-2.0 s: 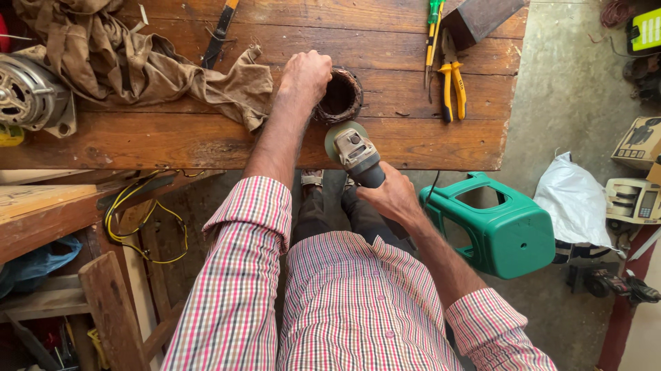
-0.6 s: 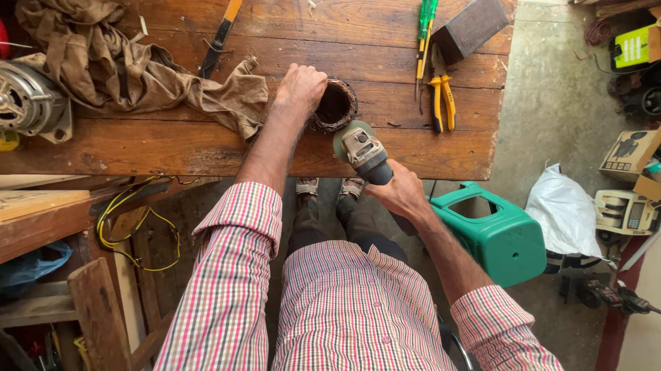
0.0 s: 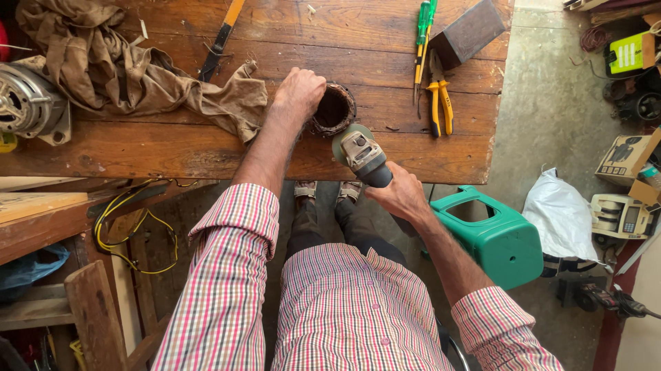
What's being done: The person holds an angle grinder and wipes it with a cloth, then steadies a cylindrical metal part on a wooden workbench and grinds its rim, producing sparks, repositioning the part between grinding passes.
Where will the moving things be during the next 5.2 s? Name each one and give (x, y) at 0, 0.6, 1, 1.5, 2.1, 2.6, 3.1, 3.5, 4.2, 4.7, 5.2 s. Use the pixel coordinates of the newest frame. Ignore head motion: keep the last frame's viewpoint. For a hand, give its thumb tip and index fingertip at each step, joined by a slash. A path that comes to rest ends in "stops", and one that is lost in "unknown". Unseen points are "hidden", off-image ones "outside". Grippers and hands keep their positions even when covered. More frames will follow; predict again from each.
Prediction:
angle grinder: (372, 166) (373, 164) (375, 163) (375, 162) (377, 162) (377, 161) (378, 161) (378, 160) (379, 158) (368, 172) (382, 185)
right hand: (369, 193)/(380, 177) (373, 191)/(381, 176) (374, 190)/(383, 174) (375, 189)/(384, 174) (376, 188)/(385, 174) (377, 188)/(385, 174) (376, 187)/(385, 173) (378, 186)/(387, 172) (378, 185)/(386, 171) (369, 198)/(378, 181) (377, 210)/(388, 194)

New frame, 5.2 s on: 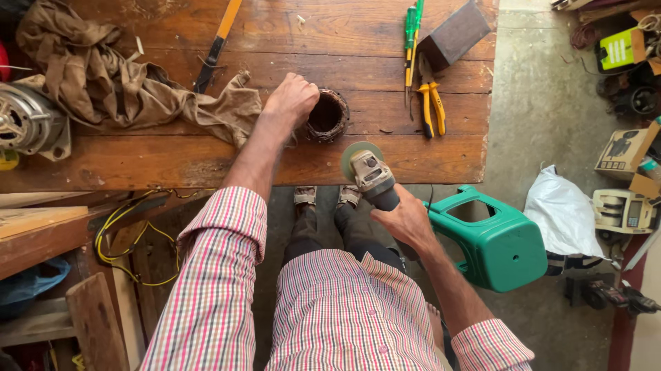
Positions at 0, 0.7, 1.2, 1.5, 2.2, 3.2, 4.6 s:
angle grinder: (379, 188) (371, 192) (360, 188) (357, 187) (357, 186) (360, 184) (363, 180)
left hand: (306, 99)/(305, 101) (324, 105)/(317, 95) (325, 106)/(317, 98) (324, 97)/(321, 100) (324, 99)/(322, 103) (319, 101)/(317, 104) (320, 107)/(316, 103)
right hand: (375, 213)/(386, 197) (367, 215)/(378, 199) (357, 214)/(367, 200) (353, 213)/(364, 198) (353, 212)/(363, 197) (356, 209)/(367, 195) (359, 205)/(370, 190)

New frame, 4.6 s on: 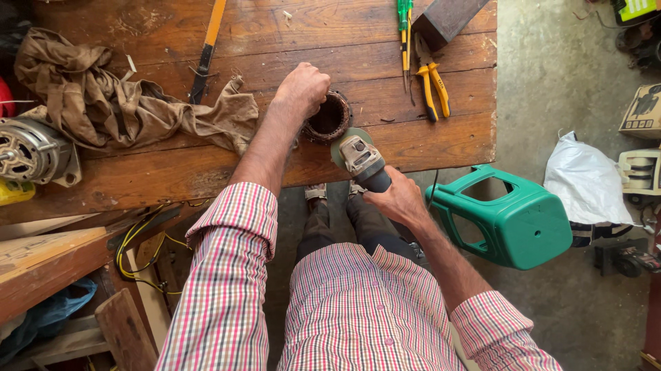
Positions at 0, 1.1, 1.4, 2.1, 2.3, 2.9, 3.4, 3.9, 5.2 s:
angle grinder: (370, 171) (367, 171) (366, 173) (376, 196) (404, 194) (429, 189) (405, 186) (389, 179) (390, 184)
dark hollow cylindrical metal part: (326, 115) (326, 116) (326, 116) (337, 115) (336, 115) (330, 117) (313, 109) (316, 106) (318, 106)
left hand: (319, 100)/(315, 96) (321, 102)/(314, 97) (321, 104)/(312, 97) (324, 106)/(317, 99) (323, 105)/(313, 99) (316, 98)/(313, 96) (314, 95)/(315, 80) (303, 151)/(287, 85) (304, 131)/(310, 77)
right hand: (368, 197)/(378, 180) (366, 198)/(375, 180) (366, 199)/(374, 183) (375, 220)/(387, 201) (397, 220)/(411, 205) (414, 211)/(426, 201) (396, 211)/(406, 194) (383, 204)/(391, 184) (383, 210)/(393, 190)

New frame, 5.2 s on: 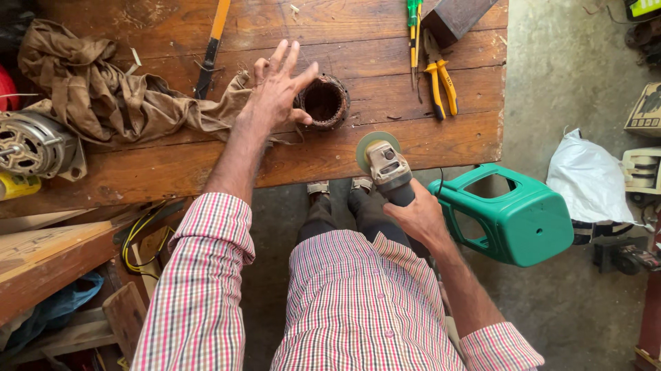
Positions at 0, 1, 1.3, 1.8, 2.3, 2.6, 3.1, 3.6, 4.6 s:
angle grinder: (395, 181) (366, 170) (359, 174) (355, 172) (355, 170) (352, 169) (358, 165) (359, 164) (363, 160)
left hand: (308, 126)/(315, 71) (308, 82)/(319, 63) (308, 76)/(318, 59) (306, 85)/(310, 64) stops
right hand: (387, 207)/(398, 187) (363, 199)/(373, 181) (356, 201)/(366, 183) (352, 201)/(361, 182) (352, 199)/(361, 180) (351, 198)/(360, 180) (357, 192)/(366, 173) (359, 190)/(368, 173) (362, 186)/(373, 170)

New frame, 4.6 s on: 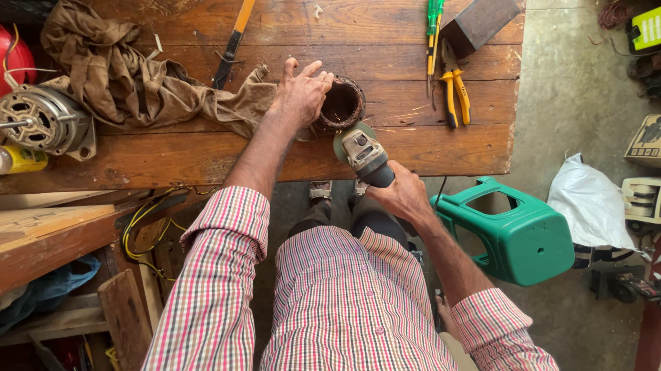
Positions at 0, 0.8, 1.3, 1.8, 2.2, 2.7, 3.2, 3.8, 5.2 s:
angle grinder: (372, 165) (376, 164) (377, 161) (379, 158) (380, 157) (381, 156) (382, 154) (383, 153) (385, 147)
right hand: (370, 191)/(381, 176) (373, 189)/(384, 171) (376, 187)/(386, 171) (378, 184)/(388, 169) (377, 183)/(388, 168) (379, 182)/(389, 165) (381, 179)/(390, 163) (382, 179)/(390, 162) (385, 172)/(393, 156)

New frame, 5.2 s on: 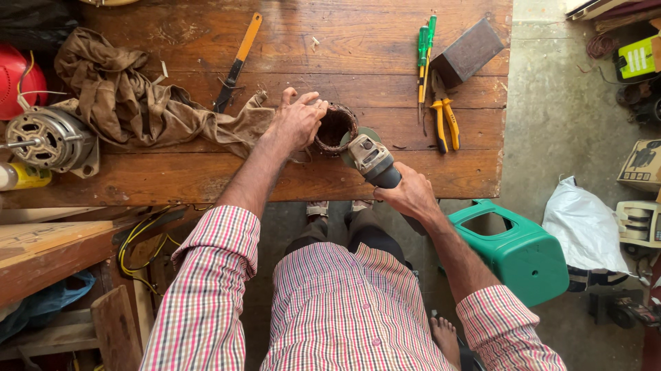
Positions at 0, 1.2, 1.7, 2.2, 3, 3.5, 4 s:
angle grinder: (379, 169) (377, 176) (386, 206) (384, 214) (381, 196) (385, 194) (386, 191)
dark hollow cylindrical metal part: (334, 130) (330, 129) (315, 128) (310, 128) (326, 130) (327, 131) (332, 132)
left hand: (315, 122)/(324, 103) (313, 122)/(320, 102) (296, 119)/(304, 104) (292, 107)/(308, 103) (320, 157)/(314, 99) (324, 160)/(320, 104) (324, 165)/(323, 105)
right hand: (378, 193)/(387, 178) (375, 199)/(385, 182) (378, 228)/(389, 212) (376, 237)/(387, 224) (377, 220)/(387, 204) (381, 218)/(391, 203) (381, 215)/(392, 198)

